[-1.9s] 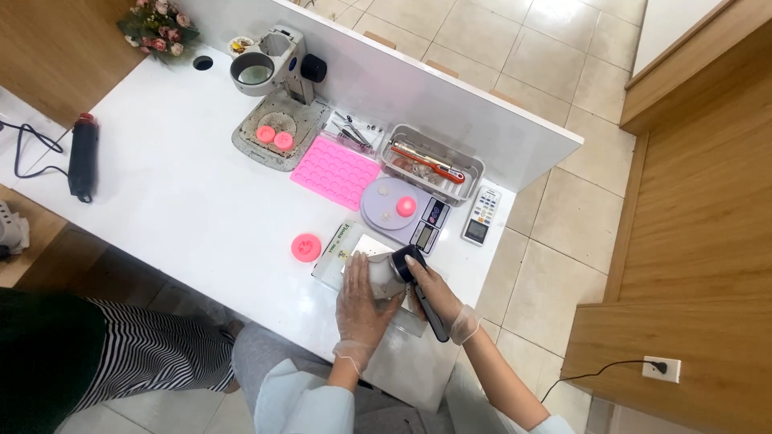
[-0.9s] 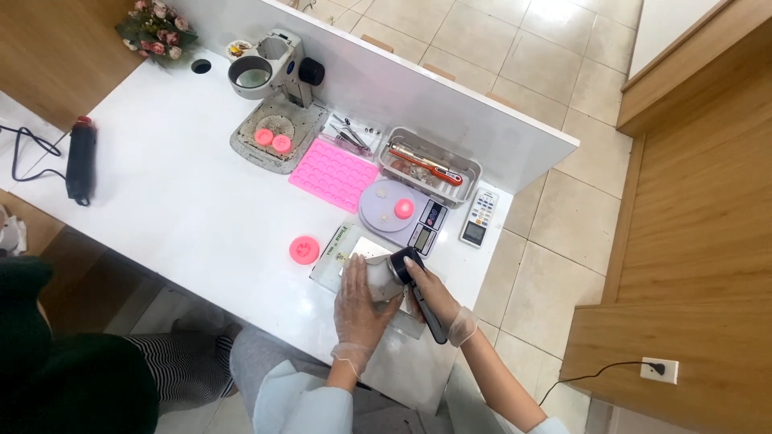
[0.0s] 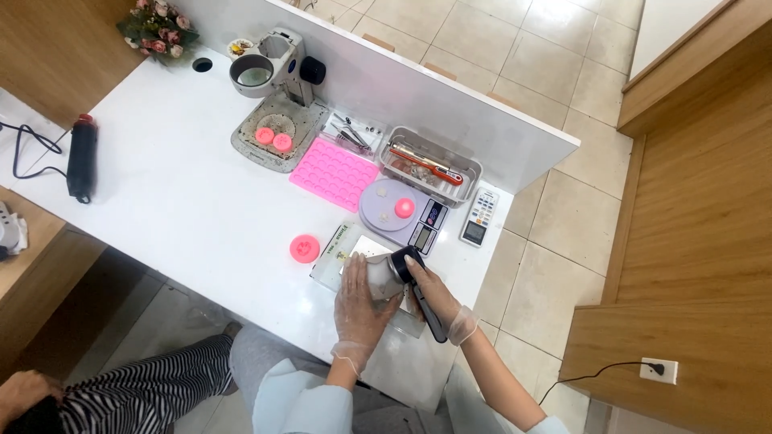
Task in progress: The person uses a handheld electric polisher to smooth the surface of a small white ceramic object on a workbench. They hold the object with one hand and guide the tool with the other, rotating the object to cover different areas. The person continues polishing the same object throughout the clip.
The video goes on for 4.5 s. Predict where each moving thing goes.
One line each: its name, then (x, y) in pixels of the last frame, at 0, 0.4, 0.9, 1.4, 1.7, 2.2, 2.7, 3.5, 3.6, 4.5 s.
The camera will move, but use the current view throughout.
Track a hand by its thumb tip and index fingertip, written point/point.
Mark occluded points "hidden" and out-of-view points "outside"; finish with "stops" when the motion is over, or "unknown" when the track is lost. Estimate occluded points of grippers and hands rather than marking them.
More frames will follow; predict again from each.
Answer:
right hand: (410, 258)/(407, 284) (411, 258)/(407, 285) (411, 257)/(409, 286) (410, 258)/(409, 285) (411, 260)/(410, 288) (413, 259)/(411, 290) (415, 256)/(414, 296) stops

